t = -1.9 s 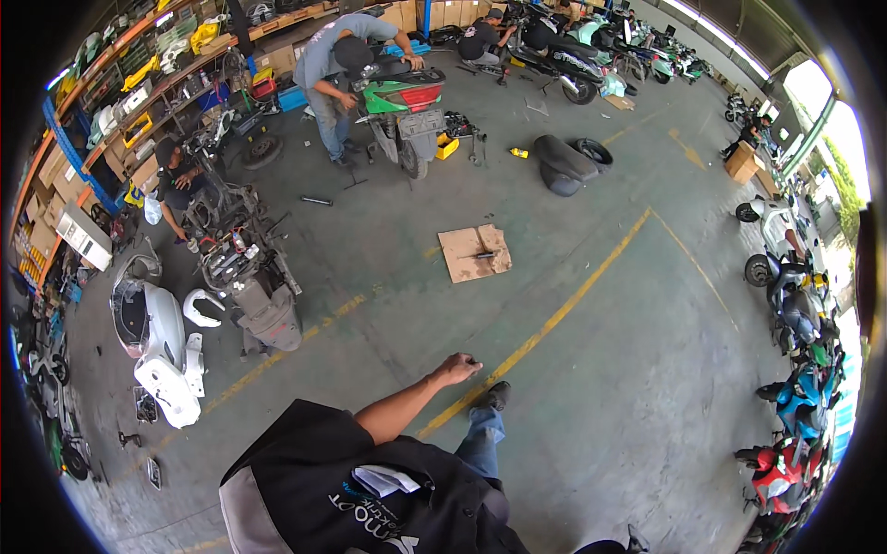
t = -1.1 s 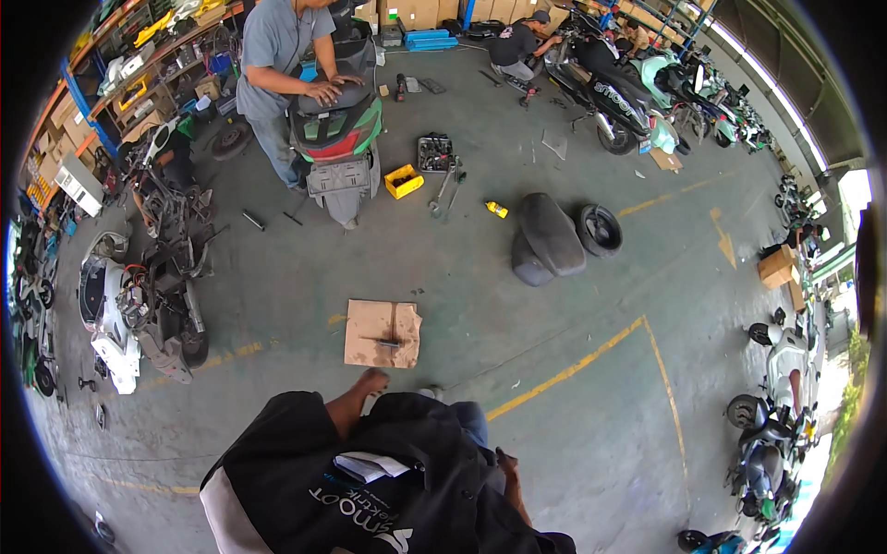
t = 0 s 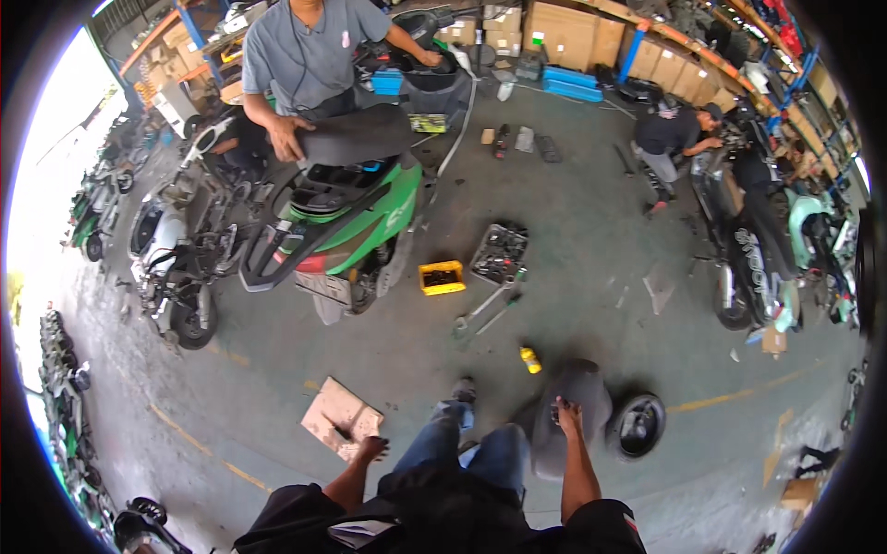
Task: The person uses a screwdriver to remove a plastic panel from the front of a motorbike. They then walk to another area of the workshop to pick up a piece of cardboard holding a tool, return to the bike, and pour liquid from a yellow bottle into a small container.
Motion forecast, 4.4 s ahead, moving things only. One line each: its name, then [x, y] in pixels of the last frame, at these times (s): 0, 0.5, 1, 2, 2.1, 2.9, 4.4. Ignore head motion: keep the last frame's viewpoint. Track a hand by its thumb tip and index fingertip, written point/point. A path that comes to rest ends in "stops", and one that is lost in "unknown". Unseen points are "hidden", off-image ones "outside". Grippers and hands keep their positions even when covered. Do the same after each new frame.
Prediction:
yellow plastic bottle: [531, 360] [531, 360] [526, 371] [419, 452] [413, 467] [348, 489] [332, 517]
yellow and black bottle cap: [524, 350] [524, 350] [521, 356] [406, 450] [397, 462] [335, 488] [316, 517]
stained cardboard sheet: [342, 418] [342, 418] [342, 418] [342, 418] [342, 418] [336, 429] [323, 419]
black-handled tool: [341, 431] [341, 431] [341, 431] [341, 431] [341, 431] [341, 431] [319, 428]
left hand: [387, 440]/[388, 445] [439, 376]/[439, 384] [468, 396]/[469, 401] [434, 453]/[427, 450] [429, 462]/[422, 458] [356, 485]/[351, 488] [344, 511]/[335, 513]
right hand: [560, 400]/[558, 411] [512, 371]/[522, 369] [515, 375]/[527, 360] [425, 459]/[405, 438] [421, 464]/[399, 442] [374, 421]/[389, 423] [362, 417]/[365, 413]

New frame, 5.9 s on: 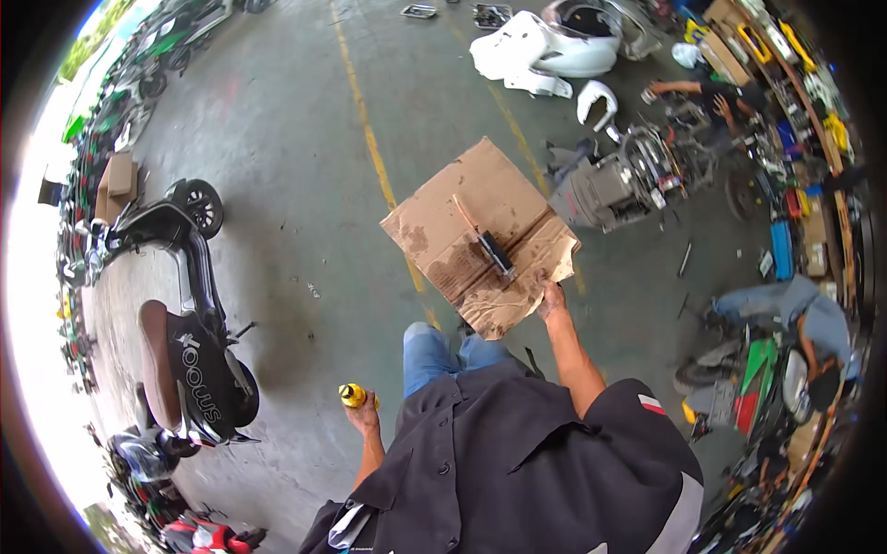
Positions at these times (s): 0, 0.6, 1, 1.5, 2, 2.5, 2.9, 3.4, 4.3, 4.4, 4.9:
yellow plastic bottle: [356, 396] [294, 200] [273, 95] [279, 73] outside outside outside outside outside outside outside
yellow and black bottle cap: [346, 392] [290, 196] [270, 93] [276, 72] outside outside outside outside outside outside outside
stained cardboard sheet: [481, 237] [414, 90] [380, 34] outside outside outside outside outside outside stops
black-handled tool: [491, 247] [414, 88] [377, 33] outside outside outside outside outside outside outside hidden
left hand: [372, 392]/[351, 391] [308, 199]/[291, 205] [285, 91]/[273, 95] [291, 67]/[278, 75] outside outside outside outside outside outside outside
right hand: [539, 270]/[533, 265] [452, 97]/[452, 102] [409, 33]/[409, 35] outside outside outside outside outside outside outside outside

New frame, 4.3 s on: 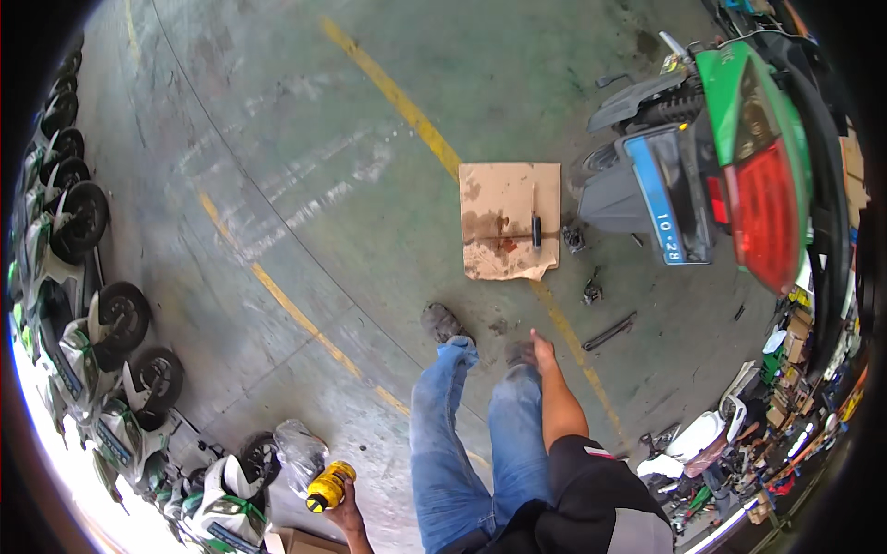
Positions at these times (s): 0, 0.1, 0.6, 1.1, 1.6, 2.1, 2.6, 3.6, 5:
yellow plastic bottle: [331, 486] [310, 482] [129, 93] hidden hidden hidden hidden hidden hidden
yellow and black bottle cap: [317, 503] [296, 496] [114, 93] hidden hidden hidden hidden hidden hidden
left hand: [348, 483]/[319, 474] [330, 480]/[299, 470] [162, 74]/[148, 71] unknown
right hand: [531, 330]/[530, 333] [532, 372]/[536, 387] [498, 107]/[489, 142] unknown

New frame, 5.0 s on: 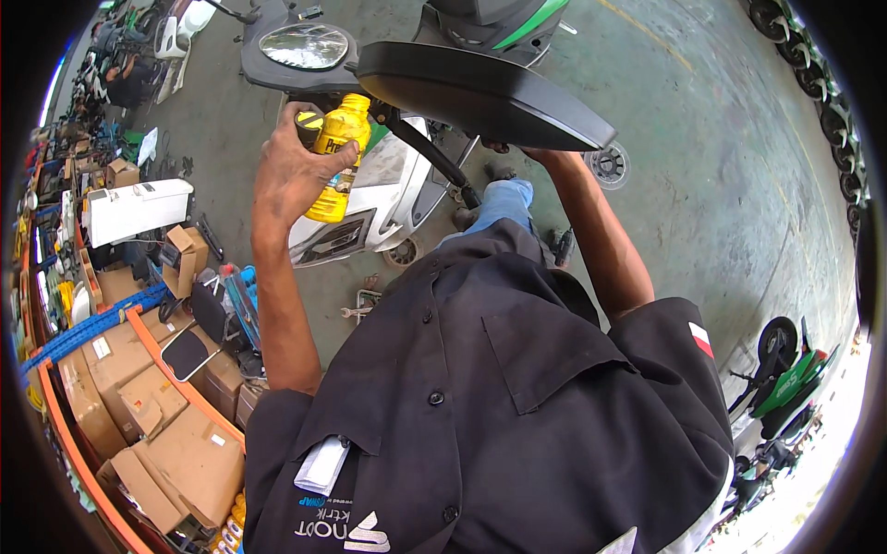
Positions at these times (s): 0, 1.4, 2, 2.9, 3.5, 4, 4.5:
yellow plastic bottle: [338, 157] [355, 151] [360, 196] [359, 189] [366, 185] [361, 188] [324, 220]
yellow and black bottle cap: [309, 122] [317, 163] [335, 226] [339, 218] [346, 214] [342, 220] [321, 270]
scooter handlebar with mirrors: [305, 55] [304, 55] [313, 59] [319, 47] [323, 46] [335, 41] [341, 42]
left hand: [355, 149]/[316, 117] [369, 166]/[329, 147] [382, 220]/[337, 208] [382, 216]/[342, 202] [390, 213]/[349, 198] [384, 215]/[344, 204] [353, 224]/[313, 251]
right hand: [484, 99]/[471, 108] [459, 97]/[447, 120] [453, 94]/[441, 128] [468, 85]/[458, 112] [460, 83]/[451, 119] [472, 82]/[474, 105] outside

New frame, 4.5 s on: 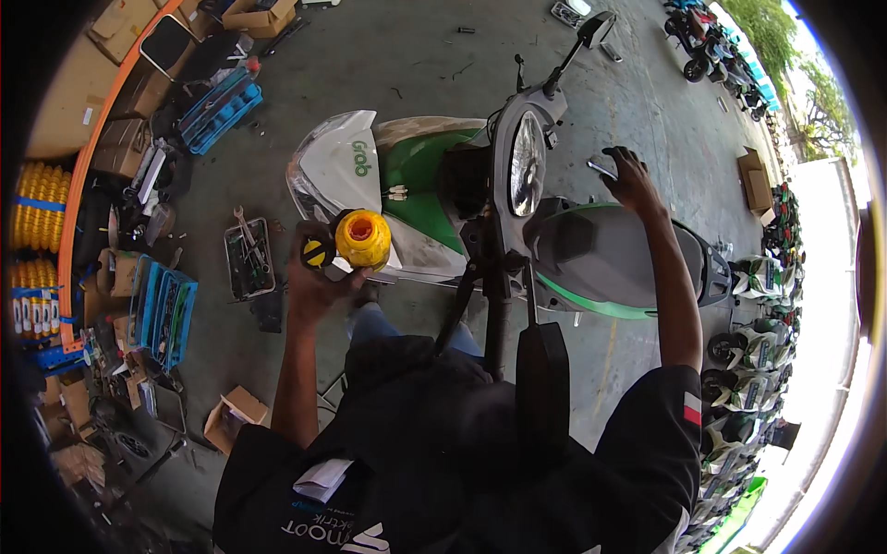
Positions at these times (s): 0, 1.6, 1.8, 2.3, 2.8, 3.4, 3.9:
yellow plastic bottle: [363, 240] [396, 451] [410, 468] [447, 430] [449, 435] [455, 438] [447, 433]
yellow and black bottle cap: [315, 252] [404, 490] [431, 496] [443, 488] [450, 489] [458, 491] [450, 489]
scooter handlebar with mirrors: [520, 166] [457, 174] [445, 176] [436, 181] stops
left hand: [368, 269]/[330, 238] [419, 452]/[388, 470] [441, 464]/[410, 476] [454, 451]/[409, 481] [459, 452]/[412, 482] [465, 452]/[421, 482] [458, 449]/[414, 476]
right hand: [606, 177]/[605, 151] [528, 90]/[509, 63] [528, 96]/[507, 72] stops

